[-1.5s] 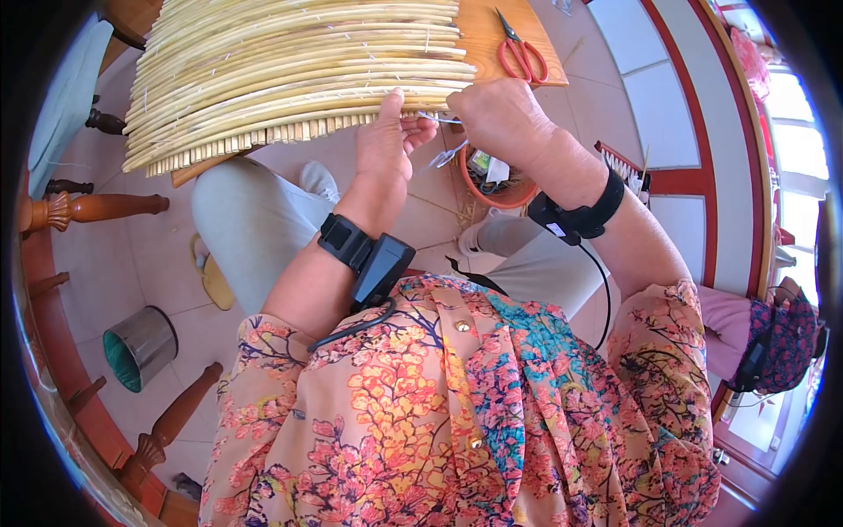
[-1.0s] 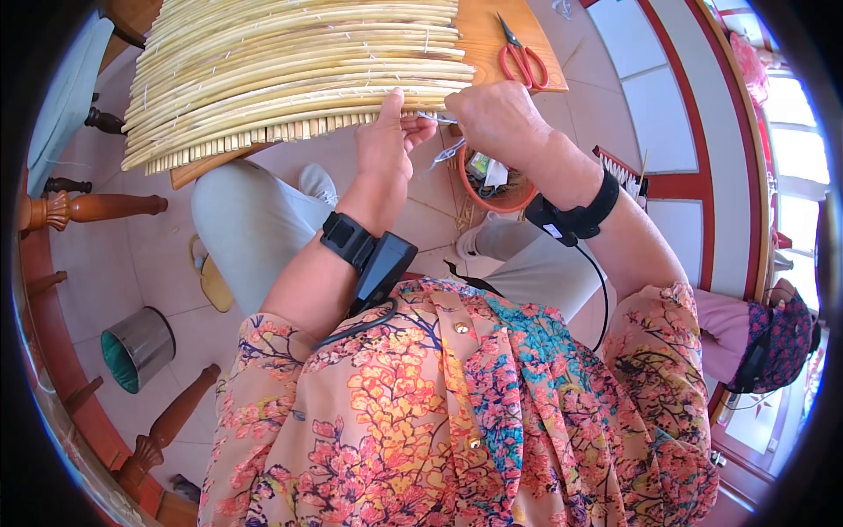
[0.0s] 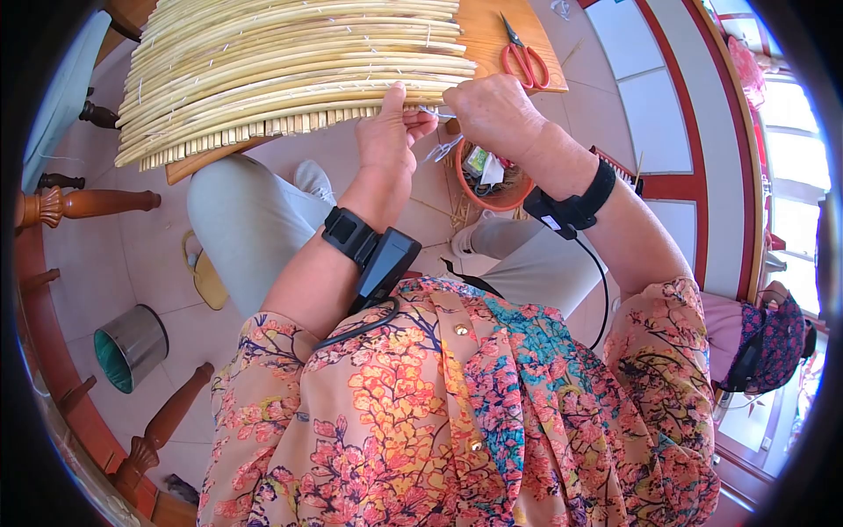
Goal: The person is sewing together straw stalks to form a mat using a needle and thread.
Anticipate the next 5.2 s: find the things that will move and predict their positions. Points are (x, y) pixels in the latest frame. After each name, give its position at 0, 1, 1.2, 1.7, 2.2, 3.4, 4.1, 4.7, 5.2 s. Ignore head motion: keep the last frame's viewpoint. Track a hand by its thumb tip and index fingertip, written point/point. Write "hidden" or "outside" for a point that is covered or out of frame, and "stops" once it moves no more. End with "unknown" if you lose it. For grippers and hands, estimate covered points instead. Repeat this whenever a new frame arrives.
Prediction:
straw stalk mat: (295, 49) (287, 48) (286, 48) (288, 48) (285, 47) (282, 49) (281, 52) (291, 38) (304, 21)
white thread: (441, 149) (437, 140) (437, 142) (438, 140) (432, 139) (427, 143) (424, 151) (428, 189) (417, 158)
right hand: (464, 109)/(464, 106) (450, 106)/(450, 94) (455, 107)/(456, 94) (460, 97)/(453, 79) (450, 105)/(442, 89) (449, 107)/(450, 90) (434, 108)/(437, 84) (440, 148)/(442, 123) (446, 102)/(421, 109)

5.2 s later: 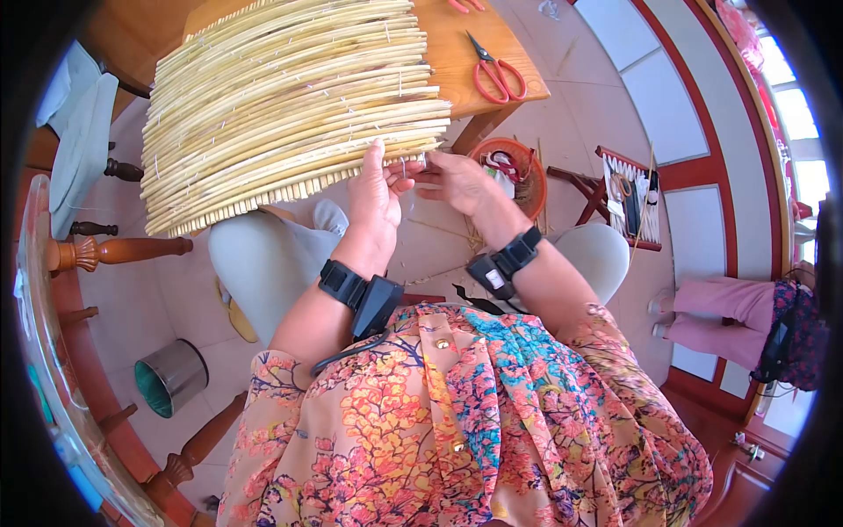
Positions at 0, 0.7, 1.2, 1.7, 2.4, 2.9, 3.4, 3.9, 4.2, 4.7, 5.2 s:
white thread: (410, 200) (411, 172) (425, 158) (493, 163) (536, 215) (532, 238) (428, 181) (439, 157) (449, 175) (418, 195) (430, 155)
left hand: (377, 135)/(395, 141) (384, 140)/(404, 143) (390, 138)/(414, 135) (374, 139)/(396, 140) (361, 136)/(380, 138) (356, 133)/(374, 137) (360, 132)/(380, 138) stops
right hand: (425, 146)/(408, 154) (430, 152)/(410, 147) (446, 169)/(436, 167) (611, 165)/(610, 173) (691, 302)/(682, 303) (682, 325)/(680, 325) (450, 213)/(448, 193) (471, 160)/(476, 163) (508, 205)/(510, 204) (423, 173)/(411, 164) (446, 152)/(449, 167)

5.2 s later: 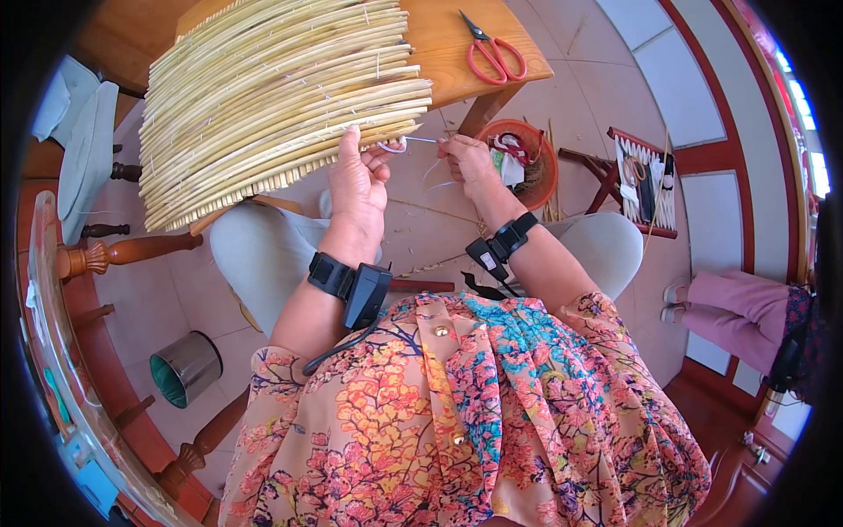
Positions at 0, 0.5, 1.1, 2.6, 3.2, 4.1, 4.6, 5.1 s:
straw stalk mat: (275, 95) (274, 95) (275, 97) (273, 97) (278, 84) (278, 80) (284, 75) (286, 72)
white thread: (424, 141) (425, 146) (455, 117) (436, 141) (444, 133) hidden hidden hidden
left hand: (350, 121)/(373, 125) (352, 121)/(377, 126) (346, 123)/(365, 121) (351, 120)/(374, 124) (351, 118)/(366, 120) (351, 117)/(371, 120) (400, 168)/(389, 174) (385, 141)/(391, 92)
right hand: (440, 137)/(444, 152) (444, 147)/(449, 152) (504, 100)/(510, 116) (455, 134)/(461, 136) (482, 126)/(477, 134) (402, 119)/(402, 128) (405, 114)/(406, 126) (405, 117)/(414, 124)

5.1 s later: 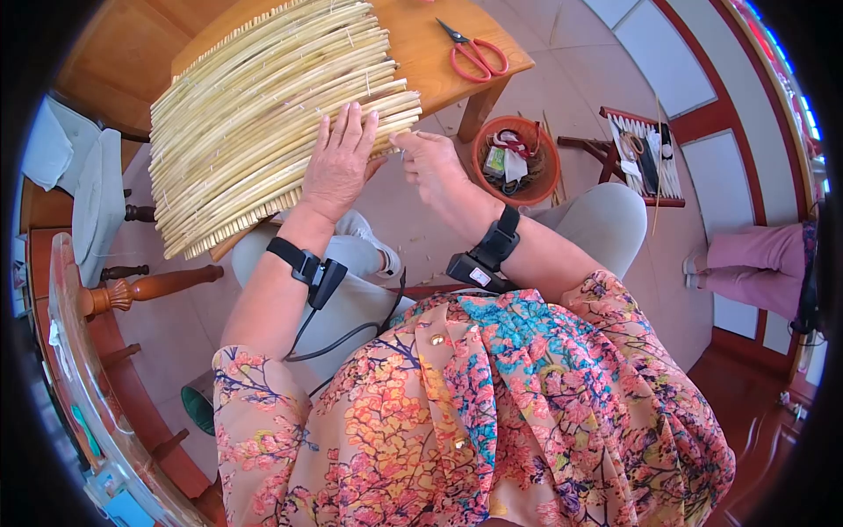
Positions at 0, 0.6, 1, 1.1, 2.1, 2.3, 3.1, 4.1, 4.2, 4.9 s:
straw stalk mat: (270, 108) (271, 106) (274, 106) (274, 106) (273, 103) (269, 107) (266, 110) (236, 125) (232, 128) (235, 133)
right hand: (392, 133)/(402, 139) (399, 150)/(404, 154) (394, 149)/(393, 154) (393, 150)/(392, 155) (397, 144)/(396, 159) (407, 133)/(402, 159) (416, 118)/(407, 152) (409, 125)/(402, 153) (409, 125)/(402, 152) (404, 134)/(405, 155)

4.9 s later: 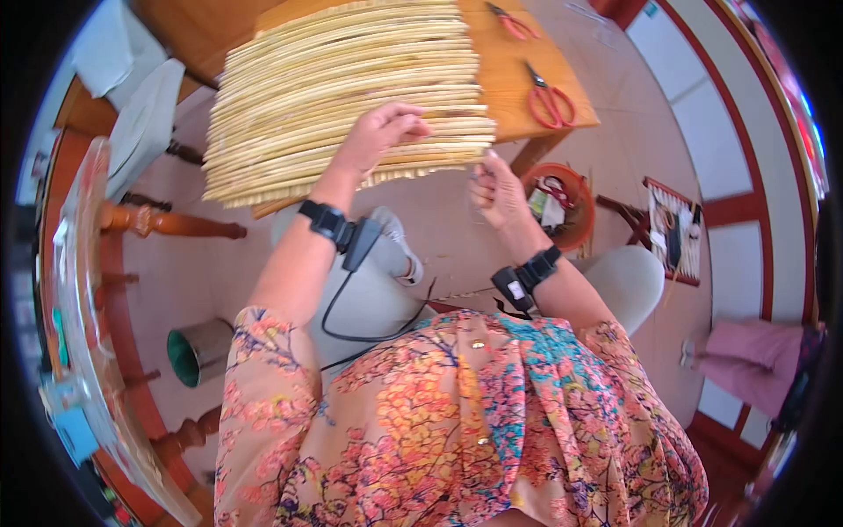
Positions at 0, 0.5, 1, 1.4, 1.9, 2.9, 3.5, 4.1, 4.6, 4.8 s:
straw stalk mat: (349, 92) (372, 87) (372, 87) (373, 88) (372, 91) (369, 95) (331, 91) (323, 91) (288, 112) (283, 111)
white thread: hidden hidden hidden hidden (485, 182) (478, 189) (470, 199) (452, 202) (447, 207) (442, 207)
left hand: (426, 112)/(439, 109) (446, 153)/(451, 137) (448, 165)/(452, 154) (449, 166)/(453, 152) (452, 165)/(448, 154) (445, 163)/(440, 154) (442, 162)/(436, 155) (372, 112)/(368, 111) (227, 184)/(233, 184) (225, 180)/(234, 181)
right hand: (501, 152)/(495, 171) (503, 151)/(497, 171) (509, 149)/(496, 174) (506, 149)/(491, 172) (495, 163)/(485, 171) (497, 155)/(501, 163) (477, 147)/(482, 160) stops

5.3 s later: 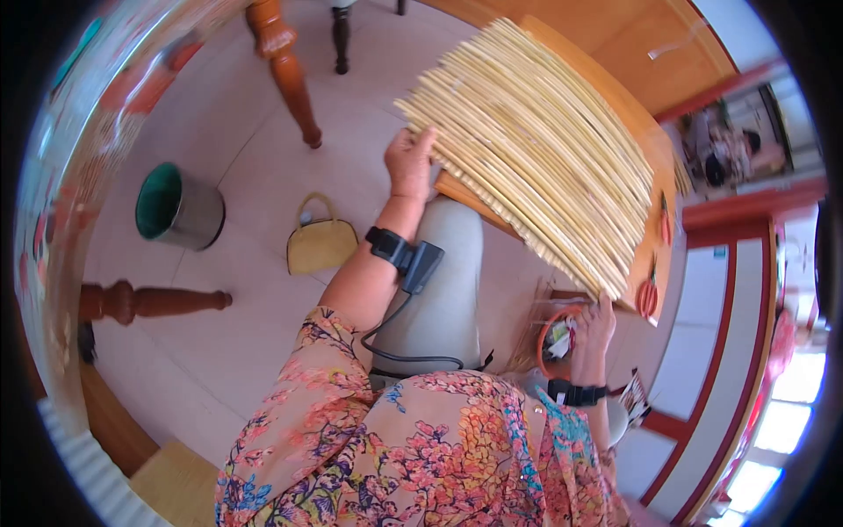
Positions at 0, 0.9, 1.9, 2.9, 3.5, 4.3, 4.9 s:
straw stalk mat: (537, 145) (593, 182) (608, 193) (743, 222) (756, 221) (748, 230) (760, 217)
metal sewing needle: hidden hidden hidden hidden (755, 255) (744, 279) (776, 252)
white thread: (555, 302) hidden hidden (648, 279) (694, 326) (700, 331) (711, 317)
left hand: (432, 125)/(432, 132) (581, 268)/(598, 258) (593, 262)/(613, 256) (747, 206)/(752, 190) (757, 210)/(760, 191) (745, 227)/(749, 201) (772, 208)/(769, 189)
right hand: (605, 290)/(598, 297) (597, 274)/(590, 279) (612, 271)/(599, 276) (686, 271)/(678, 261) (753, 265)/(747, 263) (730, 304)/(729, 288) (768, 269)/(763, 253)

